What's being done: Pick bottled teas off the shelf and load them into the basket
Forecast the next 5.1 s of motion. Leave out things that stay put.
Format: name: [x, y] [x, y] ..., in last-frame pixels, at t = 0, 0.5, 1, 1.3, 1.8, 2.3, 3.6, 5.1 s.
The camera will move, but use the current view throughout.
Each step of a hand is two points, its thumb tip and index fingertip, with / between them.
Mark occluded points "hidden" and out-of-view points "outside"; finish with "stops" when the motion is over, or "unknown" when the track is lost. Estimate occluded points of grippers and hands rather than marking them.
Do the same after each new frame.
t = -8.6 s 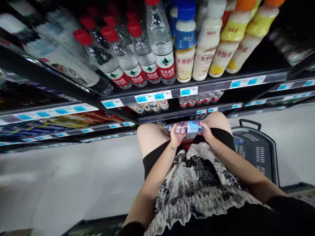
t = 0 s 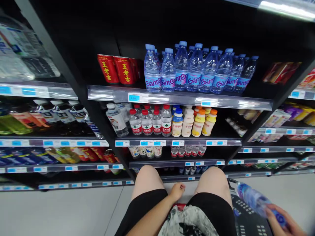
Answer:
blue-capped Ganten water bottle: hidden [190, 197] [185, 187] [179, 178] [171, 173] [172, 169] [179, 170] [183, 173]
left hand: [185, 190]/[186, 189] [174, 180]/[186, 188] [181, 196]/[192, 196] [178, 187]/[185, 184] [172, 184]/[177, 180] [174, 179]/[178, 175] [176, 170]/[182, 169] [174, 168]/[181, 166]

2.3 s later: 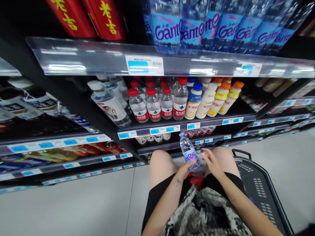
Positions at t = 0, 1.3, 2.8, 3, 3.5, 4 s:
blue-capped Ganten water bottle: [189, 152] [196, 152] [200, 154] stops
left hand: [196, 162]/[196, 157] [195, 153]/[197, 150] [191, 151]/[197, 148] stops
right hand: [203, 155]/[202, 151] [204, 161]/[207, 151] stops

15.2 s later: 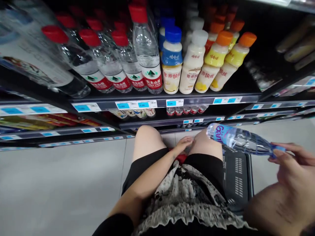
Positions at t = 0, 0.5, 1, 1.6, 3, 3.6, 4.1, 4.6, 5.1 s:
blue-capped Ganten water bottle: [241, 141] [201, 152] [186, 140] [184, 138] stops
left hand: [192, 142]/[193, 138] [189, 155]/[197, 144] [189, 149]/[193, 140] [184, 141]/[188, 135] [173, 132]/[187, 124] stops
right hand: [270, 147]/[272, 144] [205, 150]/[206, 148] [196, 130]/[198, 128] [198, 136]/[195, 137] [195, 141]/[188, 132] stops

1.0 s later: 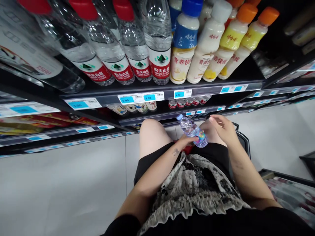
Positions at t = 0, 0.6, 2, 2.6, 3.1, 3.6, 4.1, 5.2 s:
left hand: [199, 140]/[201, 131] [193, 132]/[195, 127] [183, 125]/[193, 115] stops
right hand: [208, 120]/[208, 119] [206, 127]/[202, 128] [203, 132]/[194, 124] stops

